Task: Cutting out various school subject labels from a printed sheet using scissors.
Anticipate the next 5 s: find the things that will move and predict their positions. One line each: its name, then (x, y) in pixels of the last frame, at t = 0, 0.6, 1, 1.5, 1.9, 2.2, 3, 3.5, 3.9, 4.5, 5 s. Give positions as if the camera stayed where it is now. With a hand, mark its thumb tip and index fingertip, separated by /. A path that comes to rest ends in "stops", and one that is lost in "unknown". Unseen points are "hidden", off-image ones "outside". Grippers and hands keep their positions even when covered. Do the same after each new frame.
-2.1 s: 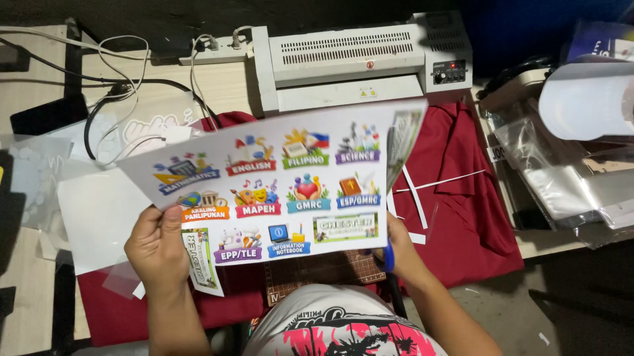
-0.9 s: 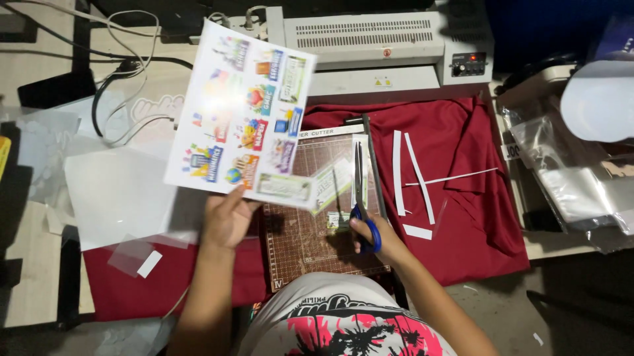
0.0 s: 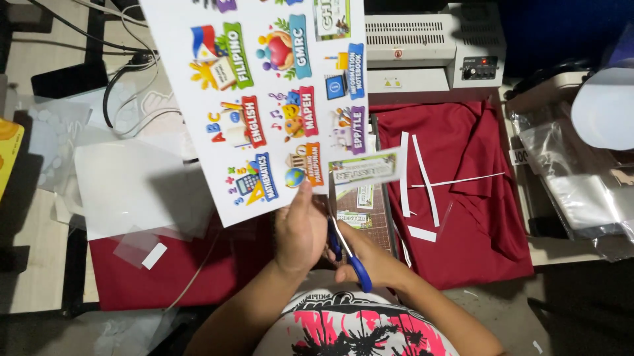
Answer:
printed subject label sheet: (263, 94) (264, 97) (261, 101) (266, 99) (269, 97) (246, 95) (310, 98) (316, 103) (317, 104) (318, 104) (333, 107)
blue-handled scissors: (339, 235) (341, 234) (339, 233) (338, 231) (338, 231) (411, 252) (333, 235) (329, 233) (333, 231) (331, 233) (336, 234)
green Chester name label: (365, 169) (370, 166) (367, 164) (369, 163) (369, 169) (294, 195) (286, 211) (288, 213) (290, 212) (293, 214) (299, 217)
left hand: (305, 183)/(313, 163) (313, 189)/(316, 167) (313, 191)/(315, 167) (313, 192)/(316, 170) (309, 189)/(312, 170) (231, 171)/(236, 162) (243, 167)/(245, 146) (249, 171)/(246, 151) (254, 171)/(260, 161) (256, 172)/(264, 164) (263, 175)/(270, 162)
right hand: (339, 281)/(326, 243) (337, 275)/(332, 245) (328, 270)/(331, 248) (328, 266)/(327, 248) (333, 271)/(330, 251) (419, 301)/(393, 252) (353, 295)/(344, 254) (346, 298)/(341, 257) (345, 292)/(346, 253) (335, 286)/(348, 259) (336, 284)/(353, 259)

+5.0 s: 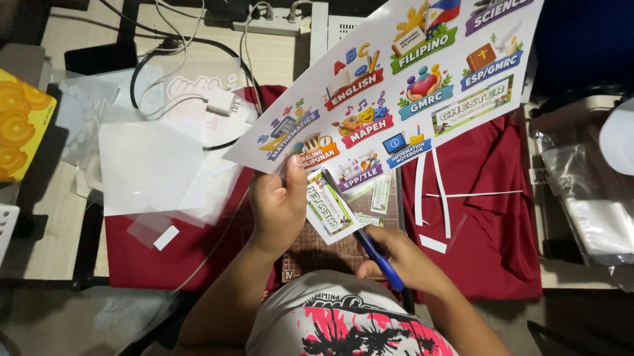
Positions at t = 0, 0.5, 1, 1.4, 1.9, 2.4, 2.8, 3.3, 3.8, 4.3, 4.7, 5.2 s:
printed subject label sheet: (394, 97) (398, 97) (345, 86) (290, 126) (297, 133) stops
blue-handled scissors: (359, 229) (361, 232) (369, 237) (403, 224) (363, 220) (420, 178) (404, 197) (375, 238) stops
green Chester name label: (329, 207) (332, 208) (309, 200) (278, 200) (291, 213) (360, 205) (345, 161) (355, 159) stops
left hand: (299, 162)/(306, 150) (302, 164)/(308, 151) (282, 148)/(280, 132) (268, 171)/(264, 162) (285, 179)/(281, 186) (338, 204)/(338, 202) (337, 187)/(335, 187) (345, 189)/(336, 187) (348, 191)/(340, 186) (350, 190)/(343, 185) (350, 191)/(343, 186) (350, 190)/(348, 179)
right hand: (355, 278)/(372, 256) (354, 273)/(373, 255) (375, 290)/(372, 253) (394, 251)/(399, 243) (351, 240)/(352, 219) (389, 188)/(396, 186) (388, 242)/(380, 206) (379, 300)/(361, 254) (375, 299)/(361, 252) (379, 295)/(360, 252) (370, 287)/(364, 260) (359, 281)/(363, 258)

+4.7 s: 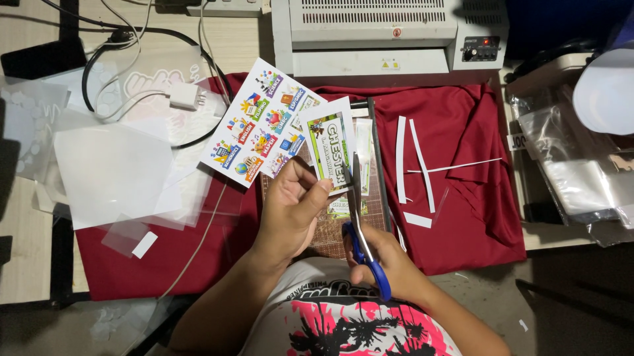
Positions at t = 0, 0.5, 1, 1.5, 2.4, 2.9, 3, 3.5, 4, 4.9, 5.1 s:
blue-handled scissors: (358, 227) (356, 226) (356, 225) (359, 223) (359, 218) (359, 216) (361, 216) (361, 215) (365, 211) (403, 162) (395, 169)
green Chester name label: (331, 149) (331, 152) (334, 153) (340, 160) (342, 162) (343, 164) (346, 167) (348, 169) (354, 175) (336, 180) (320, 167)
left hand: (327, 185)/(319, 181) (327, 184)/(324, 173) (329, 187)/(322, 178) (334, 192)/(328, 186) (336, 193)/(330, 187) (336, 194)/(331, 187) (338, 196)/(333, 189) (340, 198)/(333, 192) (348, 203)/(341, 201) (343, 196)/(345, 183) (330, 175)/(336, 166)
right hand: (356, 283)/(350, 252) (345, 276)/(349, 250) (348, 278)/(350, 250) (345, 269)/(349, 244) (347, 266)/(348, 237) (343, 265)/(348, 238) (349, 266)/(350, 241) (344, 259)/(352, 243) (352, 253)/(351, 235) (369, 185)/(377, 177) (395, 197)/(371, 184)

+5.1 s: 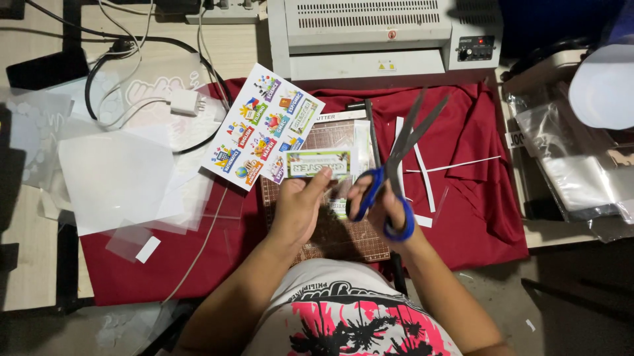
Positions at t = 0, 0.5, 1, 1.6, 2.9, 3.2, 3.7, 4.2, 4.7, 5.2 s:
blue-handled scissors: (392, 166) (358, 215) (358, 215) (358, 215) (356, 211) (352, 208) (339, 212) (289, 226) (278, 240) (276, 244)
green Chester name label: (318, 165) (318, 166) (318, 167) (319, 169) (318, 171) (315, 170) (255, 149) (231, 146) (207, 165) (207, 172)
left hand: (328, 173)/(334, 164) (328, 175)/(333, 162) (329, 176)/(334, 163) (330, 178)/(336, 164) (332, 181)/(338, 166) (327, 178)/(334, 166) (257, 170)/(258, 167) (232, 182)/(228, 191) (210, 206)/(208, 212) (216, 212)/(208, 222)
right hand: (393, 193)/(369, 181) (365, 271)/(339, 227) (366, 268)/(342, 231) (363, 270)/(341, 229) (347, 258)/(344, 237) (340, 253)/(343, 238) (348, 258)/(335, 238) (297, 295)/(288, 249) (291, 312)/(281, 265) (286, 314)/(280, 271)

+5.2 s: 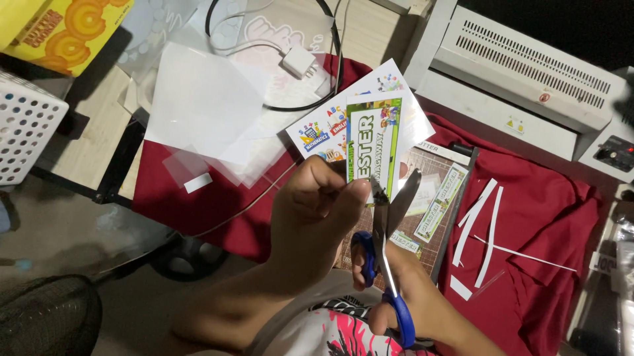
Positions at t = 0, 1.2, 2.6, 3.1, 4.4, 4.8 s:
blue-handled scissors: (380, 247) (375, 239) (381, 226) (386, 221) (473, 159) (478, 161)
green Chester name label: (373, 148) (372, 156) (381, 161) (389, 163) (395, 171) (387, 174)
left hand: (360, 191)/(345, 195) (362, 191)/(347, 196) (371, 191)/(358, 196) (378, 192)/(363, 197) (379, 181)/(373, 170) (387, 192)/(381, 168)
right hand: (384, 329)/(358, 269) (356, 299)/(362, 273) (358, 277)/(365, 256) (366, 270)/(363, 245) (421, 195)/(425, 181) (417, 185)/(430, 178)

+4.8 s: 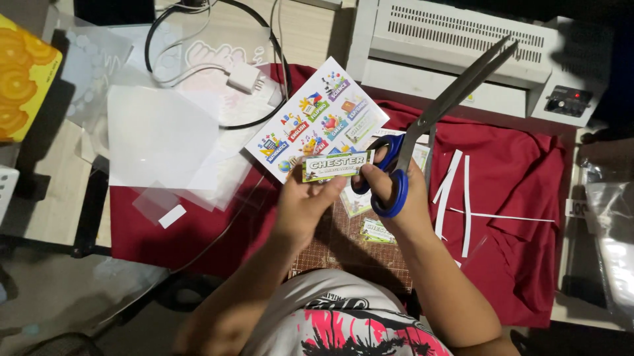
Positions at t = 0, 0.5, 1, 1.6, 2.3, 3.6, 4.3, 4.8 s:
blue-handled scissors: (414, 133) (351, 202) (354, 207) (356, 206) (356, 203) (365, 207) (441, 228) (443, 189)
green Chester name label: (337, 165) (298, 158) (303, 165) (307, 166) (308, 165) (308, 179) (404, 225) (395, 222)
left hand: (340, 182)/(330, 161) (303, 161)/(304, 136) (314, 169)/(310, 148) (317, 171)/(315, 149) (319, 169)/(317, 145) (311, 180)/(310, 171) (383, 237)/(384, 204) (381, 233)/(385, 211)
right hand: (366, 169)/(377, 160) (362, 267)/(337, 212) (362, 280)/(345, 235) (362, 281)/(346, 234) (353, 266)/(348, 236) (353, 235)/(349, 227) (429, 226)/(438, 225) (431, 191)/(442, 190)

